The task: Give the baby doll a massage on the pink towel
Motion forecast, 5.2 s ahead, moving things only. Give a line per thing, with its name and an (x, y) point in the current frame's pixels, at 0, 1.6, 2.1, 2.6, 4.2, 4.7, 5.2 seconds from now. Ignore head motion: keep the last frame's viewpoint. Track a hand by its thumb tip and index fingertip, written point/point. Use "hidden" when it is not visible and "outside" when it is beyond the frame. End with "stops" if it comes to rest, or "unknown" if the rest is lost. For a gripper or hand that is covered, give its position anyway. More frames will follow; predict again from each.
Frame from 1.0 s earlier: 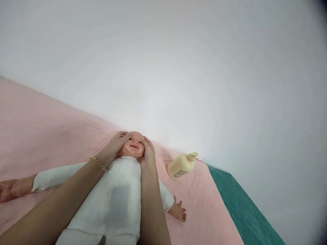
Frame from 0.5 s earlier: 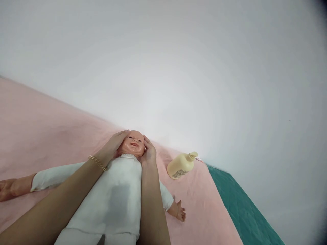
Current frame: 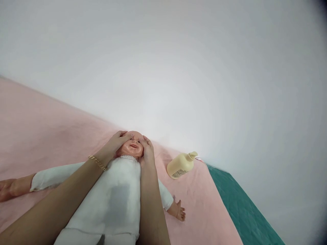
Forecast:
baby doll with white cloth body: (116, 194) (115, 193) (115, 193) (114, 193) (117, 188) (116, 190) (116, 193)
right hand: (139, 138)/(143, 137) (141, 138)/(143, 135) (142, 137)/(143, 136) (139, 137)/(142, 136) (133, 154)/(145, 142) stops

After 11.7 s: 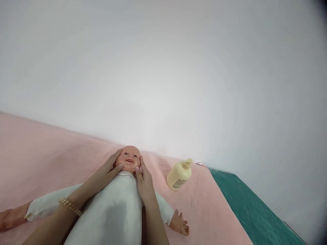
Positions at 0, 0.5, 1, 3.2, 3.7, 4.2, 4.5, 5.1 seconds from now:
baby doll with white cloth body: (113, 212) (113, 214) (112, 215) (105, 217) stops
right hand: (136, 165)/(141, 155) (139, 164)/(141, 155) (140, 163)/(141, 156) (172, 172)/(174, 150) (153, 181)/(142, 156) outside/(77, 226) (116, 206)/(123, 180) (126, 203)/(136, 175)

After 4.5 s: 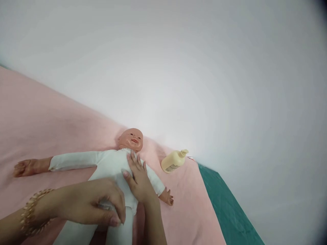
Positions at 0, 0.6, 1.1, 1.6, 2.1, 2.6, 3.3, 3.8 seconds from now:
left hand: (120, 222)/(125, 223) (118, 168)/(128, 157) (110, 156)/(116, 150) (122, 202)/(132, 198) (121, 172)/(131, 162) (106, 155)/(115, 148) (123, 197)/(136, 188) (113, 157)/(118, 151)
right hand: (122, 172)/(127, 155) (132, 171)/(140, 153) (117, 181)/(121, 161) (132, 173)/(138, 159) (135, 173)/(139, 158) (98, 212)/(98, 179) (135, 171)/(139, 159) (114, 200)/(121, 168)

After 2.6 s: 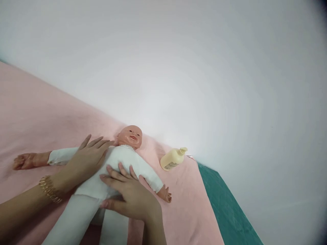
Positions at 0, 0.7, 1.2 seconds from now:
left hand: (105, 151)/(114, 144) (121, 193)/(134, 184) (112, 153)/(117, 147)
right hand: (95, 205)/(96, 173) (134, 167)/(138, 156) (112, 194)/(120, 164)

